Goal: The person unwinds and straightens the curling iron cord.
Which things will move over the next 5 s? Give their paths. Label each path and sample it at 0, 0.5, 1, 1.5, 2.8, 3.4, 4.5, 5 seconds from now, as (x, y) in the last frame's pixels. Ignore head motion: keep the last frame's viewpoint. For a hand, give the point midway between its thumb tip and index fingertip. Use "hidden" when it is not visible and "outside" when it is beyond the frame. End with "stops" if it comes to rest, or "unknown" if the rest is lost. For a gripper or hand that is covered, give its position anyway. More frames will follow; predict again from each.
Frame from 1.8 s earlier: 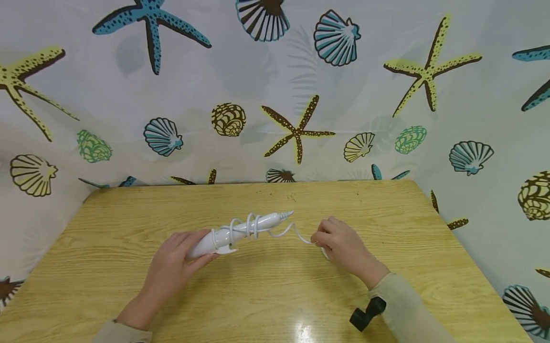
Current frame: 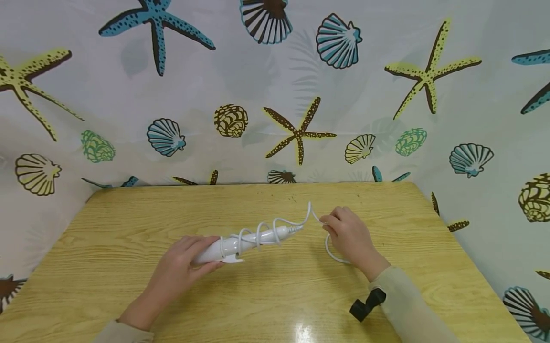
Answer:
white curling iron: (242, 244) (242, 244) (239, 242) (236, 239) (233, 237) stops
white curling iron power cord: (305, 217) (305, 216) (303, 215) (302, 216) (290, 243) (293, 253) (301, 231) (303, 228)
right hand: (303, 219) (305, 217) (309, 218) (309, 221) (305, 244) (311, 243) (331, 234) (335, 232)

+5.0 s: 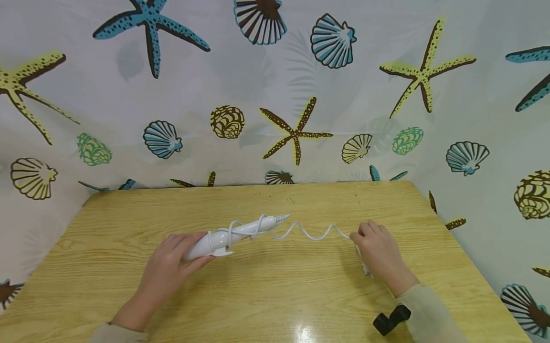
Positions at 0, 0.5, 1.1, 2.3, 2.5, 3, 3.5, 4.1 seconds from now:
white curling iron power cord: (301, 229) (301, 241) (301, 253) (298, 250) (299, 251) (299, 248) (304, 229) (305, 213)
right hand: (333, 232) (324, 237) (309, 237) (283, 243) (285, 248) (290, 247) (295, 236) (297, 226)

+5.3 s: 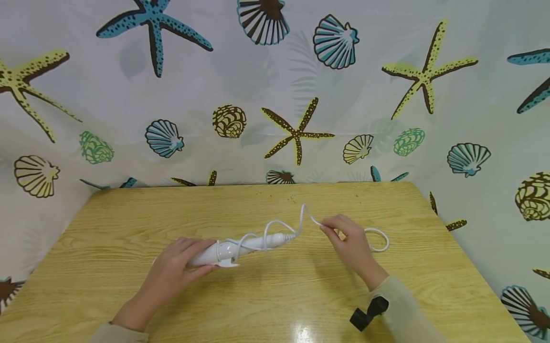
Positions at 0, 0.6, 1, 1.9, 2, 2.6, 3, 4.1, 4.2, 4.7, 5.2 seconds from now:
white curling iron: (235, 248) (234, 244) (232, 241) (234, 239) (234, 239) (235, 243) (237, 246) (231, 245) (231, 244) (228, 239) (225, 234)
white curling iron power cord: (304, 208) (303, 222) (294, 237) (298, 232) (299, 230) (305, 213) (308, 206) (306, 210) (307, 210) (302, 209) (299, 216)
left hand: (208, 246) (207, 243) (205, 241) (206, 241) (207, 242) (207, 244) (208, 245) (205, 245) (204, 244) (203, 240) (198, 239)
right hand: (302, 221) (302, 235) (299, 245) (299, 243) (300, 241) (305, 228) (309, 222) (323, 211) (322, 212) (319, 221) (318, 235)

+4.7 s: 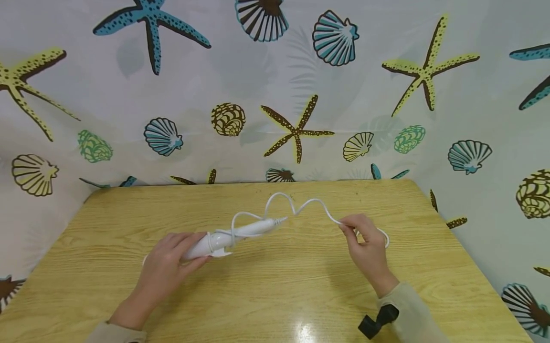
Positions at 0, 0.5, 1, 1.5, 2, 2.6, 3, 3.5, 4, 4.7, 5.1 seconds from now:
white curling iron: (228, 237) (224, 233) (222, 232) (219, 231) (213, 226) (205, 223) (204, 222) (205, 223) (207, 223) stops
white curling iron power cord: (302, 208) (298, 215) (299, 215) (303, 216) (305, 219) (303, 234) (298, 258) stops
left hand: (203, 238) (198, 237) (197, 235) (193, 235) (188, 232) (180, 230) (181, 230) stops
right hand: (319, 219) (318, 233) (334, 224) (342, 223) (344, 225) (337, 229) (328, 243) (327, 249) (320, 248) (296, 237) (286, 233)

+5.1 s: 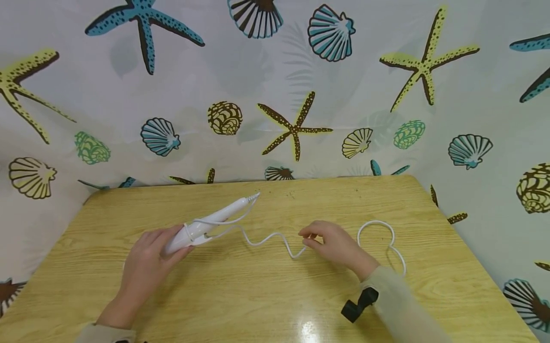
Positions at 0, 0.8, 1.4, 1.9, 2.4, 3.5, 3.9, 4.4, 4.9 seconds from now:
white curling iron: (207, 224) (210, 223) (210, 224) (214, 231) (214, 233) (200, 224) (195, 224) (185, 227) (168, 231)
white curling iron power cord: (296, 256) (292, 255) (294, 258) (295, 252) (296, 239) (294, 249) (299, 247) (287, 231) (286, 233)
left hand: (183, 232) (184, 232) (185, 233) (188, 237) (187, 238) (176, 232) (173, 233) (164, 235) (150, 240)
right hand: (284, 232) (260, 229) (255, 233) (262, 217) (270, 204) (267, 228) (270, 224) (269, 224) (268, 227)

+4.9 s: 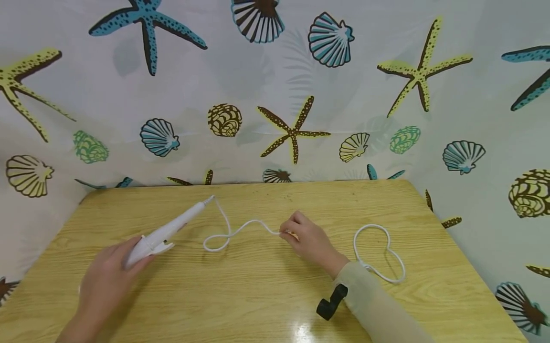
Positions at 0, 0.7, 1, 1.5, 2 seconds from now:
white curling iron: (166, 232) (155, 239) (149, 243) stops
white curling iron power cord: (284, 234) (274, 242) stops
left hand: (147, 240) (138, 245) (134, 249) stops

